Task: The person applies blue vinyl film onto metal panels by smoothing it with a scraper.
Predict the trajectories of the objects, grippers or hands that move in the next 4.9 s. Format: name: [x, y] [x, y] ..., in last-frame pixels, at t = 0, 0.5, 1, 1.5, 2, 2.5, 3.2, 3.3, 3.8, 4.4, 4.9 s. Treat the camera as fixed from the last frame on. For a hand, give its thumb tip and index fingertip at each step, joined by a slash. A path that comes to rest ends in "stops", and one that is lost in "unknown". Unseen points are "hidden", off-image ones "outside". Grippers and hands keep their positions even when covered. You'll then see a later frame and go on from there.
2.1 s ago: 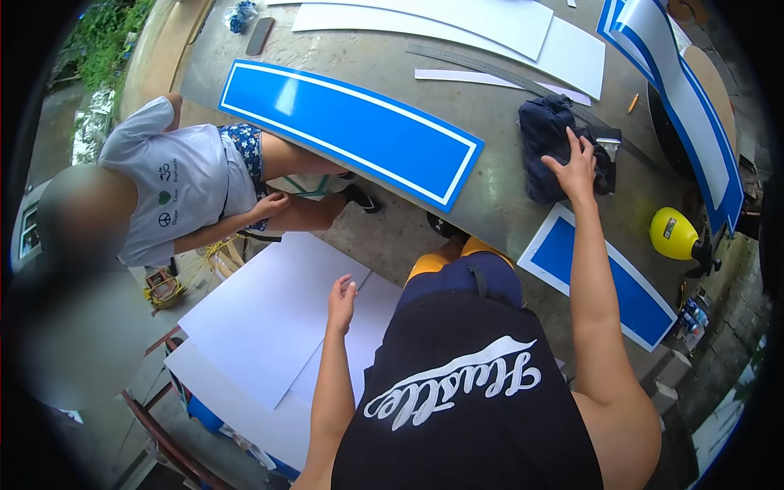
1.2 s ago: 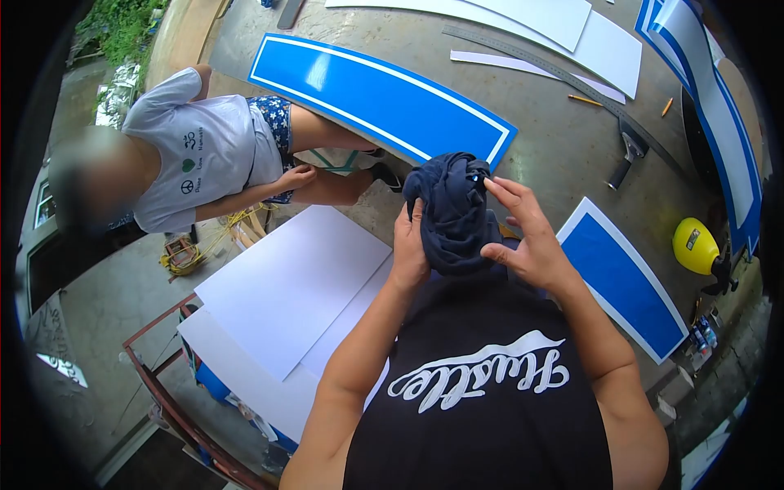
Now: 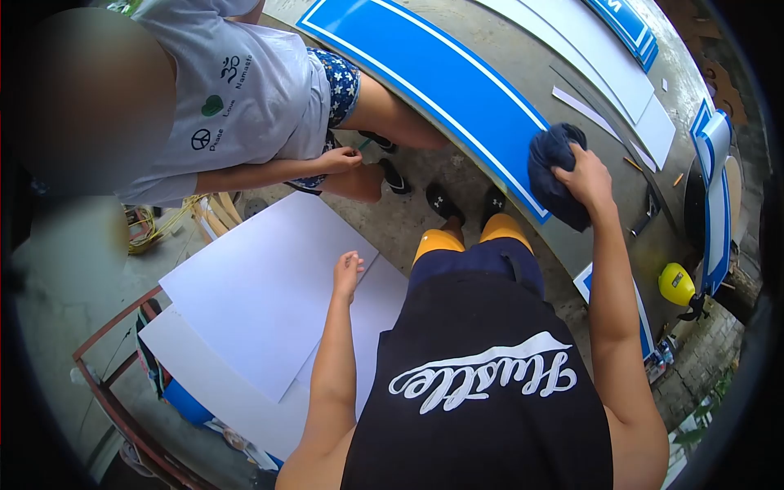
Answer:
dark navy cloth: [559, 171] [555, 164] [555, 192] [586, 273] [558, 282] [619, 317] [653, 162] [643, 147] [626, 157] [614, 156] [614, 156]
left hand: [357, 256]/[357, 253] [361, 267]/[362, 264] [382, 231]/[381, 227] [413, 224]/[413, 217] [562, 328]/[565, 304] [628, 363]/[633, 343] [695, 214]/[693, 201] [683, 196]/[681, 180] [655, 209]/[668, 198] [630, 265]/[632, 255] [637, 236]/[630, 219]
right hand: [554, 173]/[569, 149] [550, 165]/[565, 148] [565, 203]/[573, 195] [599, 289]/[619, 281] [581, 337]/[600, 316] [633, 366]/[647, 351] [663, 349]/[674, 338] [663, 344]/[672, 333] [643, 341]/[647, 332] [619, 366]/[623, 359] [634, 379]/[638, 373]

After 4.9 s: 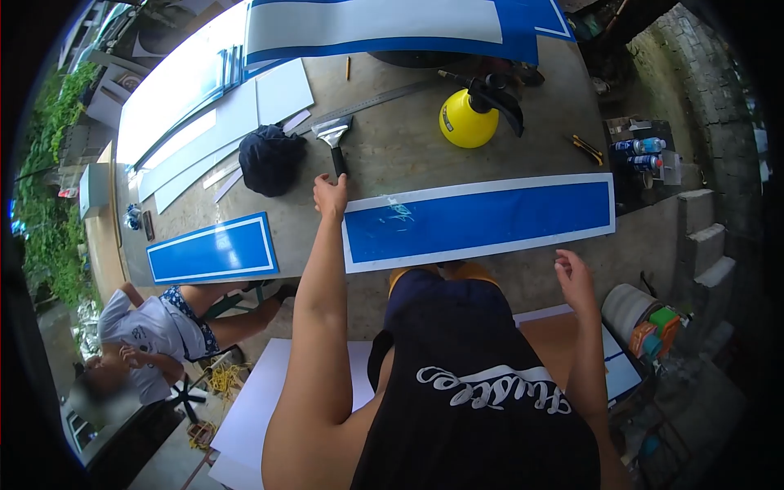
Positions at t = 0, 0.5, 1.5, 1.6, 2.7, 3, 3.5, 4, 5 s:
metal scraper with black handle: [334, 138] [334, 139] [579, 231] [575, 225] [523, 217] [553, 218] [521, 225] [498, 208] [547, 220]
left hand: [343, 176]/[325, 177] [343, 157]/[336, 164] [576, 281]/[567, 259] [549, 281]/[539, 260] [463, 297]/[452, 289] [490, 309]/[482, 304] [486, 328]/[479, 325] [474, 322]/[468, 318] [501, 322]/[497, 318]
right hand: [556, 266]/[557, 252] [526, 315]/[528, 303] [576, 256]/[570, 243] [579, 250]/[578, 235] [540, 223]/[527, 213] [569, 224]/[556, 214] [537, 227]/[524, 222] [516, 210]/[503, 207] [560, 224]/[548, 222]

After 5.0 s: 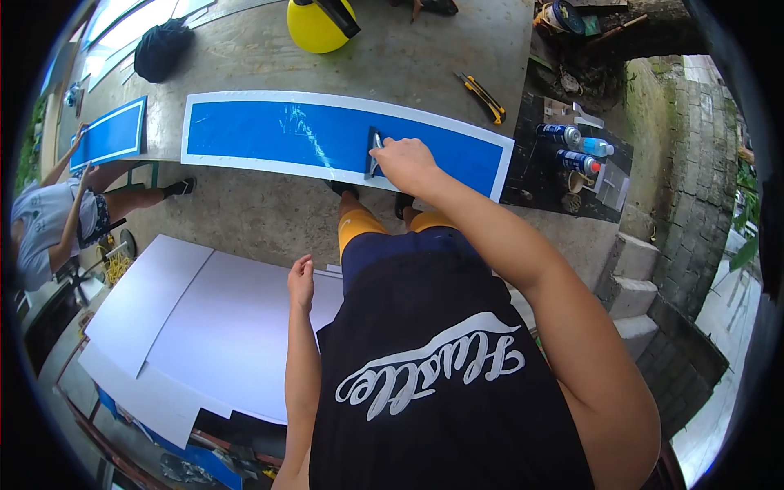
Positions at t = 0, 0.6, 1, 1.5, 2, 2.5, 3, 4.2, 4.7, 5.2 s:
metal scraper with black handle: [376, 152] [461, 154] [502, 170] [469, 180] [491, 165] [552, 208] [507, 189] [250, 139] [316, 142] [285, 109]
left hand: [310, 262]/[311, 256] [318, 265]/[318, 259] [322, 279]/[322, 274] [326, 263]/[326, 256] [326, 280]/[325, 274] [323, 283]/[323, 277] [308, 271]/[308, 265] [249, 310]/[253, 305] [244, 281]/[247, 275] [215, 272]/[220, 267]
right hand: [390, 161]/[379, 155] [479, 169]/[462, 158] [521, 181]/[506, 172] [488, 192]/[470, 183] [507, 176]/[492, 166] [566, 216]/[555, 204] [520, 209]/[513, 192] [261, 141]/[253, 137] [329, 149]/[318, 142] [298, 117]/[292, 107]

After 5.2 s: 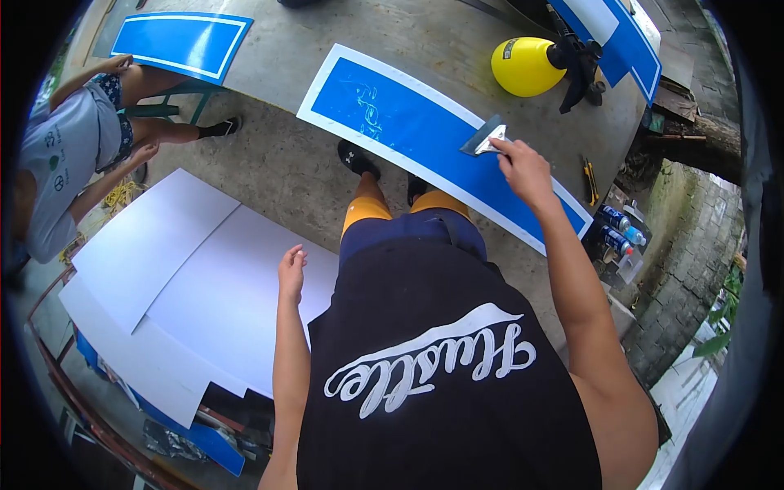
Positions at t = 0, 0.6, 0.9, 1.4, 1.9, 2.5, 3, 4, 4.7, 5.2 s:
metal scraper with black handle: [489, 140] [465, 140] [425, 125] [434, 138] [393, 109] [358, 91] [378, 117] [330, 78] [311, 111] [345, 122]
left hand: [301, 253]/[302, 246] [303, 250]/[304, 243] [305, 263]/[307, 257] [311, 253]/[312, 246] [305, 260]/[305, 255] [296, 252]/[298, 246] [304, 262]/[306, 257] [320, 276]/[321, 271] [348, 297]/[349, 291] [345, 297]/[347, 290]
right hand: [503, 158]/[495, 142] [478, 155]/[468, 142] [440, 137]/[427, 127] [449, 153]/[437, 140] [411, 123]/[397, 111] [374, 99]/[362, 91] [395, 125]/[381, 114] [348, 76]/[336, 77] [330, 97]/[315, 112] [366, 128]/[348, 120]

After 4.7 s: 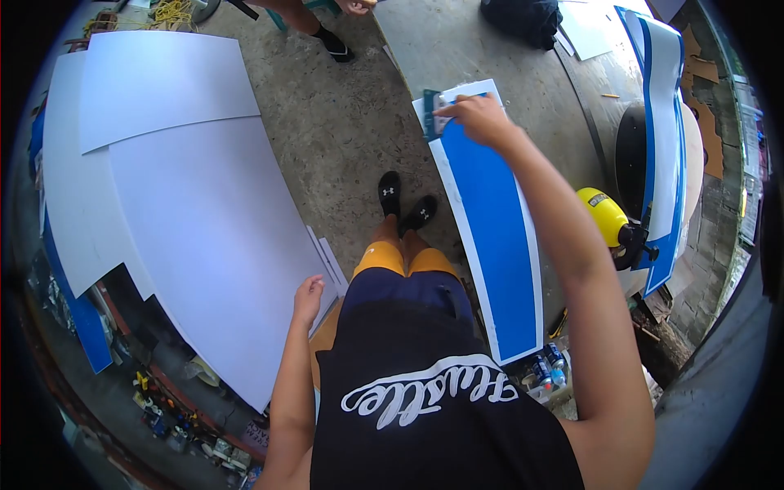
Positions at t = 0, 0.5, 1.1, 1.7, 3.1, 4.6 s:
metal scraper with black handle: [437, 114] [465, 153] [455, 109] [481, 184] [378, 116] [519, 357]
left hand: [319, 284]/[321, 277] [312, 279]/[316, 274] [304, 241]/[308, 234] [303, 236]/[308, 233] [287, 249]/[292, 245] [372, 313]/[371, 304]
right hand: [463, 119]/[439, 117] [478, 175]/[468, 154] [465, 123]/[459, 110] [489, 204]/[483, 187] [387, 136]/[377, 115] [517, 368]/[517, 356]

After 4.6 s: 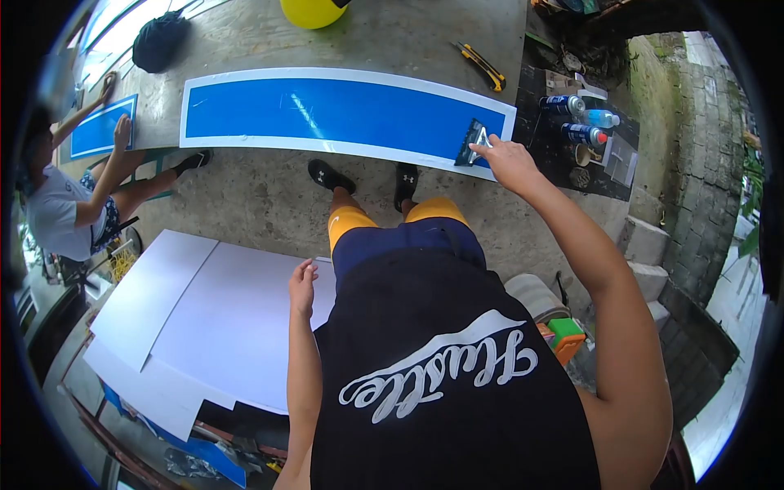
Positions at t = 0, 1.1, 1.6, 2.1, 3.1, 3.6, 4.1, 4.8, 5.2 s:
metal scraper with black handle: [475, 145] [509, 138] [517, 162] [524, 180] [235, 113] [195, 121] [191, 111] [180, 112] [175, 113]
left hand: [310, 266]/[311, 261] [308, 265]/[309, 258] [311, 279]/[312, 274] [311, 270]/[311, 263] [235, 264]/[240, 259] [233, 263]/[239, 259] [229, 260]/[235, 256] [235, 265]/[241, 261] [236, 270]/[242, 266]
right hand: [491, 156]/[475, 146] [524, 146]/[507, 140] [528, 173]/[514, 165] [534, 196]/[527, 182] [241, 117]/[237, 113] [199, 123]/[199, 121] [196, 113]/[195, 111] [184, 113]/[183, 113] [178, 112]/[178, 111]

